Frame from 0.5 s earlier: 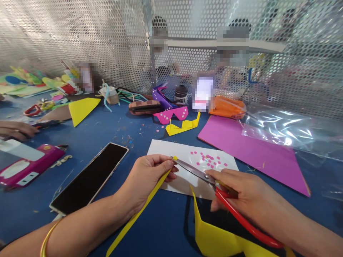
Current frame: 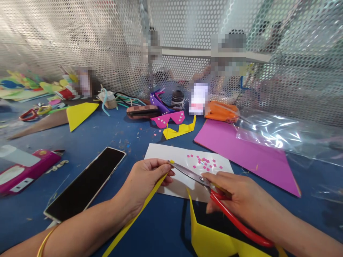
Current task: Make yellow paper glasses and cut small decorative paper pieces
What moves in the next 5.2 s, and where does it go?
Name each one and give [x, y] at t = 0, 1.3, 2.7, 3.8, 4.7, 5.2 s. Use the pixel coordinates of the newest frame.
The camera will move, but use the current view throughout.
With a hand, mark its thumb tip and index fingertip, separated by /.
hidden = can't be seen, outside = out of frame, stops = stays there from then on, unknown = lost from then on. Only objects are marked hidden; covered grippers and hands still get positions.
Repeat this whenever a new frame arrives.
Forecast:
left hand: [172, 164]/[173, 170] [173, 165]/[172, 166] [173, 165]/[170, 167] [169, 162]/[168, 155] [171, 163]/[170, 157] [173, 162]/[173, 166]
right hand: [213, 196]/[198, 184] [216, 199]/[199, 177] [211, 200]/[199, 179] [208, 202]/[202, 173] [210, 200]/[201, 176] [211, 197]/[201, 175]

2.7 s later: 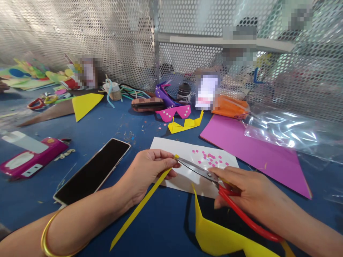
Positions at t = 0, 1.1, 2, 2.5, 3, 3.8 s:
long yellow paper strip: [143, 203] [147, 200] [148, 202] [149, 198] [148, 196] [146, 198]
left hand: [178, 159]/[175, 161] [174, 156]/[173, 148] [176, 157]/[176, 151] [178, 155]/[178, 160] [179, 156]/[178, 161] [179, 159]/[177, 164]
right hand: [216, 195]/[204, 174] [213, 197]/[207, 169] [215, 195]/[206, 171] [216, 193]/[207, 171] [212, 197]/[205, 174] [216, 194]/[208, 188]

